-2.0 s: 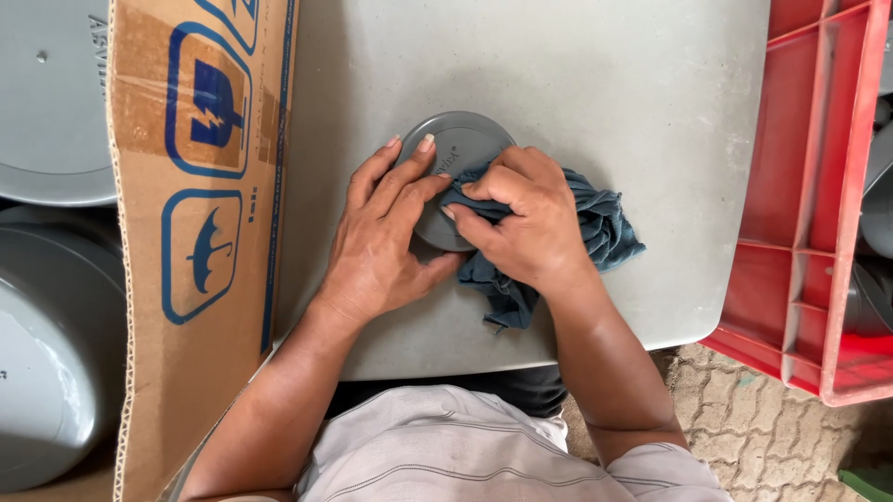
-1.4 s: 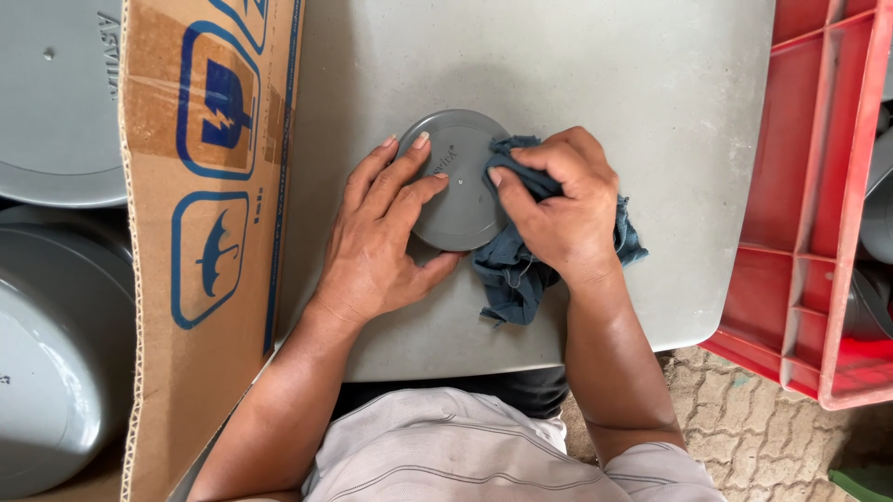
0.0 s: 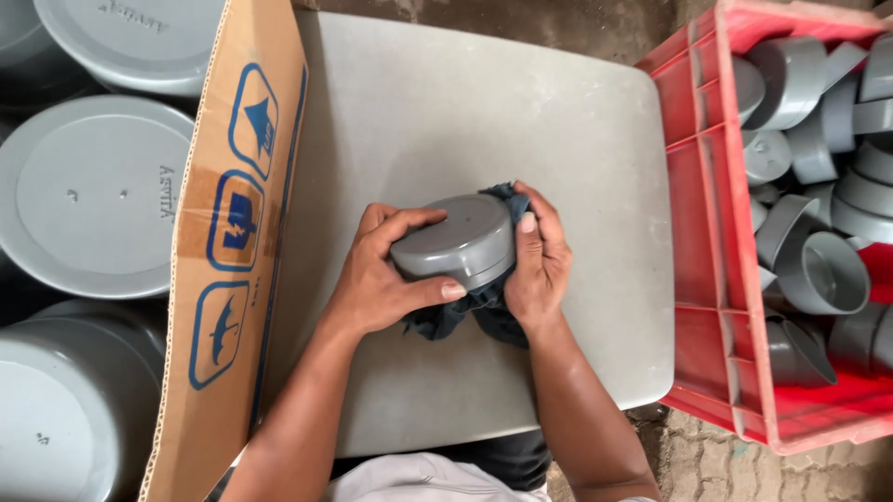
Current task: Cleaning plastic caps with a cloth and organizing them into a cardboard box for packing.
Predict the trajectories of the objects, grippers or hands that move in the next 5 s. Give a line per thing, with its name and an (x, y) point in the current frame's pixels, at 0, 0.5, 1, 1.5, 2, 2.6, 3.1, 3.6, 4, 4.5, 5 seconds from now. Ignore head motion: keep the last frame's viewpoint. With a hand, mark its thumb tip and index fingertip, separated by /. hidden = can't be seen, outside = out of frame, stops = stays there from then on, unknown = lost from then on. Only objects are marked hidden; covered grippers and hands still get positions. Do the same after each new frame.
round gray plastic cap: (453, 241) (449, 258) (440, 285) (448, 283) (445, 276) (445, 277) (446, 278) (441, 275) (449, 267) (447, 265) (455, 260)
dark blue cloth: (491, 293) (491, 287) (471, 268) (470, 274) (466, 277) (479, 278) (477, 277) (467, 273) (484, 277) (491, 281) (494, 291)
left hand: (464, 297)/(441, 213) (464, 332)/(443, 227) (476, 327)/(452, 250) (471, 331)/(456, 257) (468, 326)/(463, 259) (469, 319)/(447, 264) (472, 315)/(464, 254) (462, 310)/(454, 245) (462, 302)/(456, 240) (460, 298)/(443, 238) (457, 291)/(445, 232)
right hand: (532, 220)/(520, 187) (516, 254)/(504, 221) (479, 299)/(462, 267) (478, 309)/(462, 273) (477, 297)/(464, 260) (478, 291)/(472, 260) (477, 292)/(470, 251) (480, 290)/(470, 249) (504, 274)/(489, 230) (515, 258)/(495, 220) (524, 246)/(504, 212)

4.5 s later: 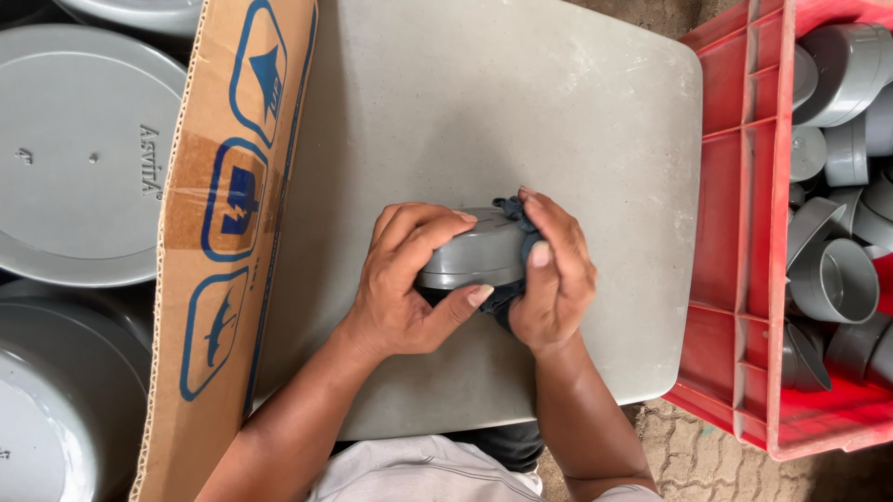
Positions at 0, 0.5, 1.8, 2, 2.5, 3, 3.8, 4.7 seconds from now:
round gray plastic cap: (473, 251) (482, 246) (464, 265) (474, 249) (478, 248) (475, 256) (480, 246) (452, 255)
dark blue cloth: (519, 272) (521, 283) (499, 257) (515, 286) (514, 284) (514, 269) (512, 281) (474, 261)
left hand: (486, 291)/(472, 221) (483, 282)/(475, 214) (492, 306)/(487, 238) (480, 283)/(464, 212) (464, 267)/(460, 213) (483, 284)/(479, 219) (451, 256)/(460, 216) (455, 270)/(464, 241)
right hand: (550, 249)/(530, 204) (561, 237)/(541, 195) (510, 269)/(499, 223) (554, 237)/(530, 202) (555, 244)/(536, 203) (538, 257)/(523, 208) (549, 228)/(528, 189) (488, 279)/(484, 245)

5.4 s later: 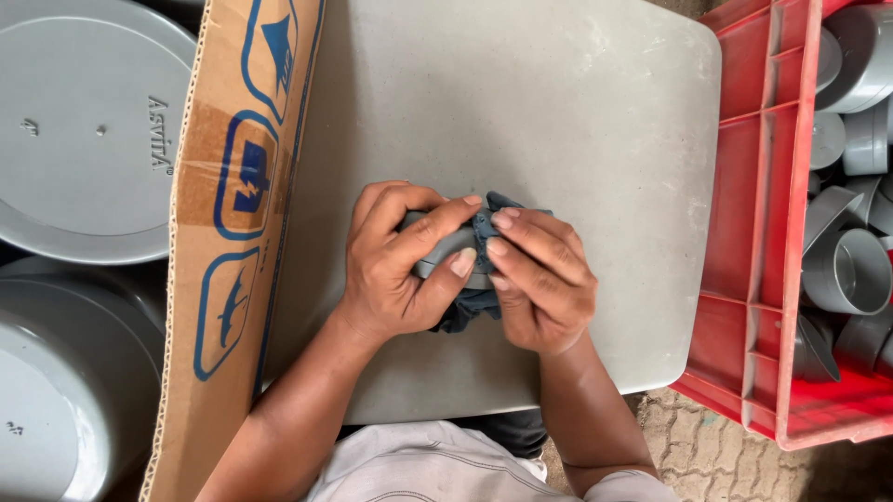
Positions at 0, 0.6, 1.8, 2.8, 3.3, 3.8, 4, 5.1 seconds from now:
round gray plastic cap: (455, 244) (463, 247) (455, 242) (474, 244) (476, 243) (473, 243) (472, 239) (476, 232)
dark blue cloth: (481, 265) (481, 266) (482, 256) (520, 272) (509, 283) (509, 282) (515, 270) (509, 266)
left hand: (470, 253)/(474, 200) (439, 235)/(464, 204) (462, 247)/(473, 223) (450, 243)/(460, 215) (441, 242)/(455, 214) (443, 240)/(456, 216) (442, 234)/(454, 211) (453, 240)/(468, 197)
right hand: (496, 272)/(488, 249) (498, 279)/(491, 258) (494, 277)/(486, 271) (529, 264)/(564, 224) (540, 207)/(534, 212) (527, 268)/(509, 203) (519, 266)/(565, 223) (546, 217)/(535, 193)

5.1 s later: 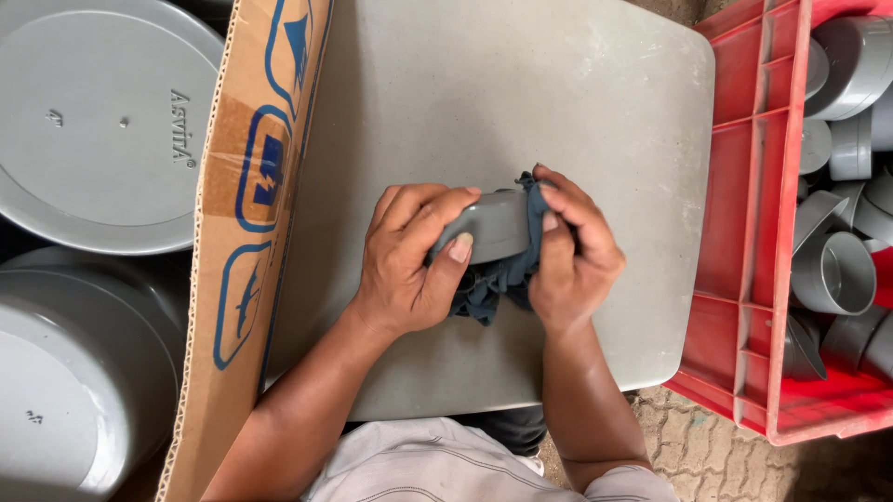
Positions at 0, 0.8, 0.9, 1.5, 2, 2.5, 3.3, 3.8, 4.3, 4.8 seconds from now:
dark blue cloth: (516, 262) (478, 281) (495, 273) (511, 271) (501, 259) (490, 277) (512, 270) (515, 273) (518, 269) (526, 266)
left hand: (464, 235)/(479, 193) (468, 237)/(473, 196) (439, 221)/(459, 181) (467, 230)/(480, 212) (480, 252)/(486, 227) (472, 255)/(478, 221) (473, 246)/(461, 202) (465, 244)/(480, 210) (464, 247)/(464, 208) (488, 257)/(488, 214)
right hand: (553, 215)/(542, 191) (505, 267)/(494, 222) (523, 260)/(513, 209) (535, 258)/(516, 215) (513, 274)/(505, 233) (510, 273)/(499, 232) (554, 236)/(547, 188) (563, 241)/(550, 184) (554, 281)/(544, 204) (542, 293)/(539, 207)

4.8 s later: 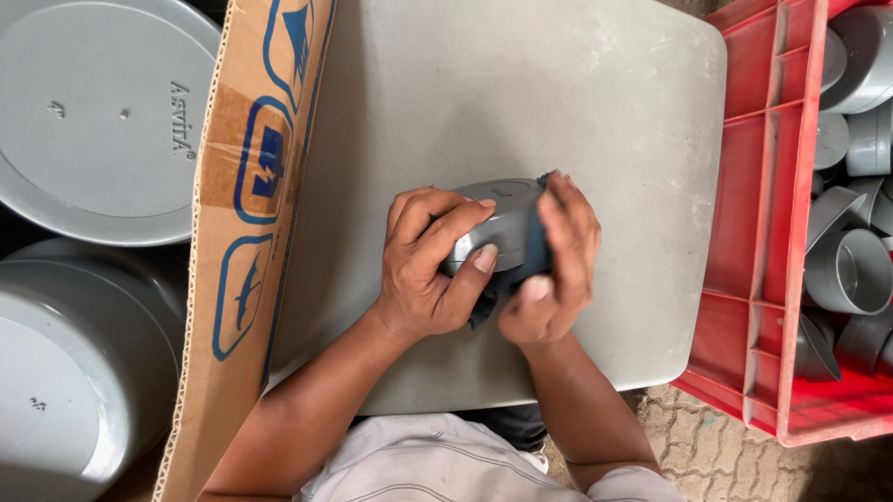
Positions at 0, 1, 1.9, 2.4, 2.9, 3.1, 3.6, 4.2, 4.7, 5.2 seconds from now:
dark blue cloth: (527, 258) (509, 253) (523, 271) (528, 264) (524, 261) (529, 264) (525, 263) (531, 258) (532, 270) (526, 267)
left hand: (490, 249)/(490, 206) (486, 255)/(496, 218) (480, 242)/(478, 197) (478, 234)/(483, 179) (497, 250)/(476, 173) (476, 236)/(479, 178) (460, 230)/(469, 180) (483, 254)/(484, 199) (487, 255)/(482, 202) (489, 249)/(479, 196)
right hand: (544, 286)/(541, 198) (463, 332)/(485, 235) (548, 247)/(537, 184) (570, 240)/(546, 188) (543, 243)/(551, 210) (567, 226)/(559, 192) (565, 224)/(546, 190) (563, 228)/(544, 189) (562, 217)/(548, 182) (560, 222)/(550, 181)

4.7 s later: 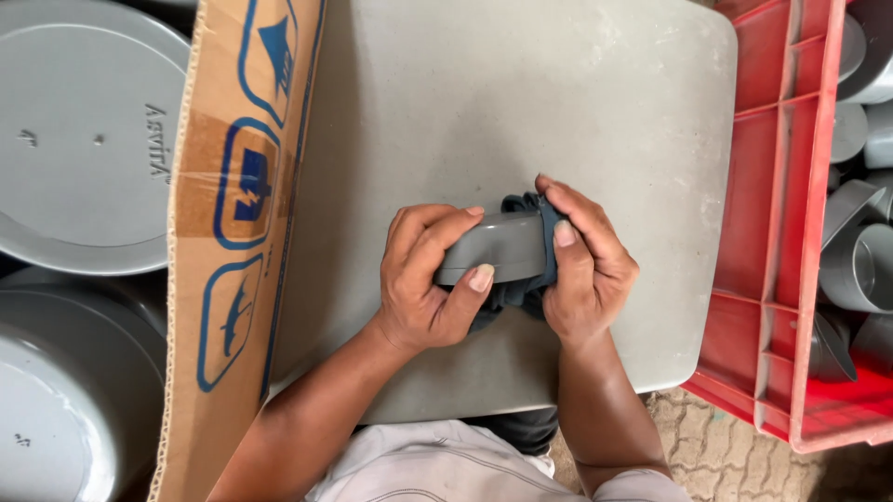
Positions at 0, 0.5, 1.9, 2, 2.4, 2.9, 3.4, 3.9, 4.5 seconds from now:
round gray plastic cap: (493, 247) (487, 237) (490, 233) (495, 231) (494, 236) (481, 226) (465, 245) (439, 319) (438, 348)
dark blue cloth: (533, 283) (527, 281) (517, 282) (525, 276) (527, 273) (502, 279) (488, 301) (519, 370) (502, 377)
left hand: (485, 270)/(480, 214) (488, 264)/(477, 208) (481, 258)/(479, 188) (488, 258)/(484, 194) (495, 271)/(497, 201) (443, 196)/(457, 164) (422, 212)/(446, 185) (422, 308)/(406, 262) (443, 266)/(434, 271)
right hand: (565, 228)/(549, 191) (562, 234)/(551, 191) (560, 253)/(550, 203) (573, 230)/(557, 188) (560, 244)/(546, 195) (528, 200)/(553, 181) (536, 253)/(525, 231) (555, 334)/(552, 306) (476, 336)/(477, 304)

